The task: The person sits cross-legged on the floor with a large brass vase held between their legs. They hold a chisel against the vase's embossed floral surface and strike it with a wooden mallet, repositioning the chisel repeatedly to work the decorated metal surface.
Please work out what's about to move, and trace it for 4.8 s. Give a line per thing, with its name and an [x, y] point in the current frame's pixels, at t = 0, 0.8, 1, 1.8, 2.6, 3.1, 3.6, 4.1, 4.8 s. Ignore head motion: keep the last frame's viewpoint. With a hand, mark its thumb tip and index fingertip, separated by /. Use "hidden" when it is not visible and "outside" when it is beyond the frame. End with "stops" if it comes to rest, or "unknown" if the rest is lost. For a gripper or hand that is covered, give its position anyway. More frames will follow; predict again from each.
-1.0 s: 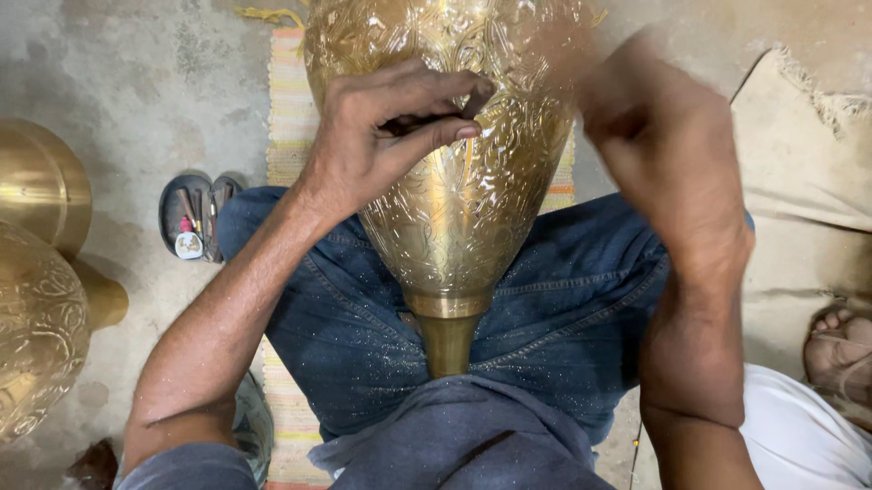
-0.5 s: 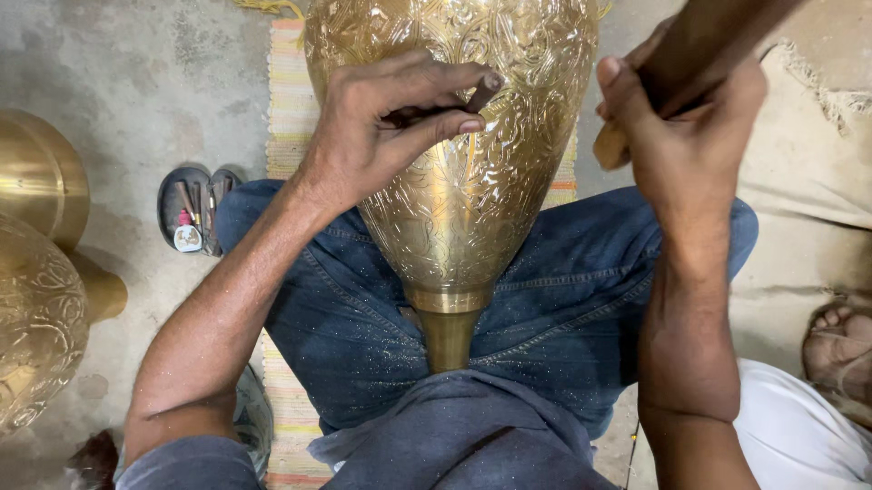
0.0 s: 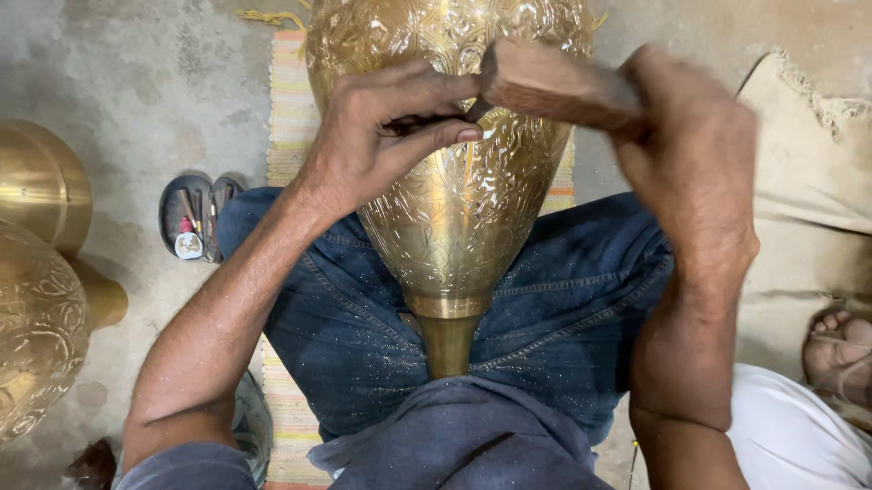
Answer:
wooden mallet: [570, 90] [576, 85] [685, 68] [662, 64] [691, 57] [622, 67] [559, 92] [558, 88] [675, 62]
right hand: [618, 101]/[641, 87] [612, 136]/[630, 117] [611, 102]/[633, 103] [594, 106]/[626, 70] [613, 76]/[644, 73] [599, 95]/[633, 69] [605, 121]/[624, 99] [612, 108]/[629, 85] [619, 100]/[628, 87]

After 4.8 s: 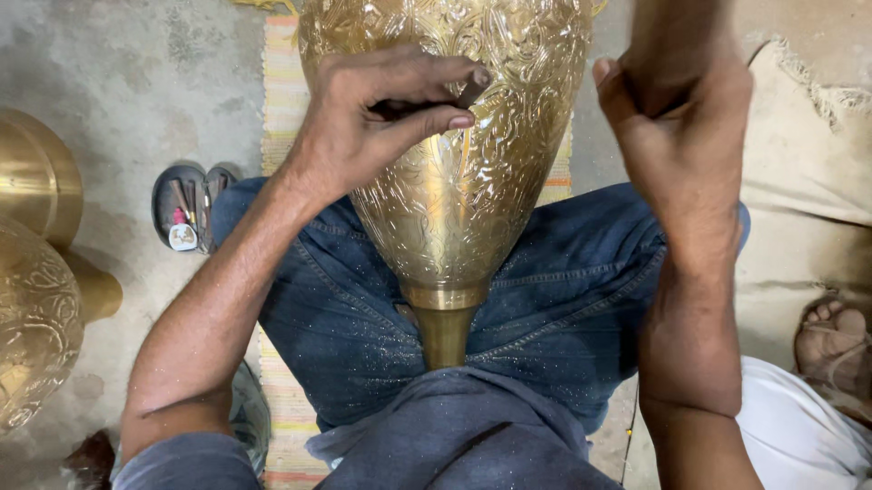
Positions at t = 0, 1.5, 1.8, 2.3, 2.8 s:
wooden mallet: [674, 48] [668, 41] [563, 69] [589, 52] [547, 73]
right hand: [617, 87]/[626, 74] [607, 78]/[635, 50] [601, 106]/[615, 86] [600, 100]/[623, 83] [590, 87]/[620, 75]

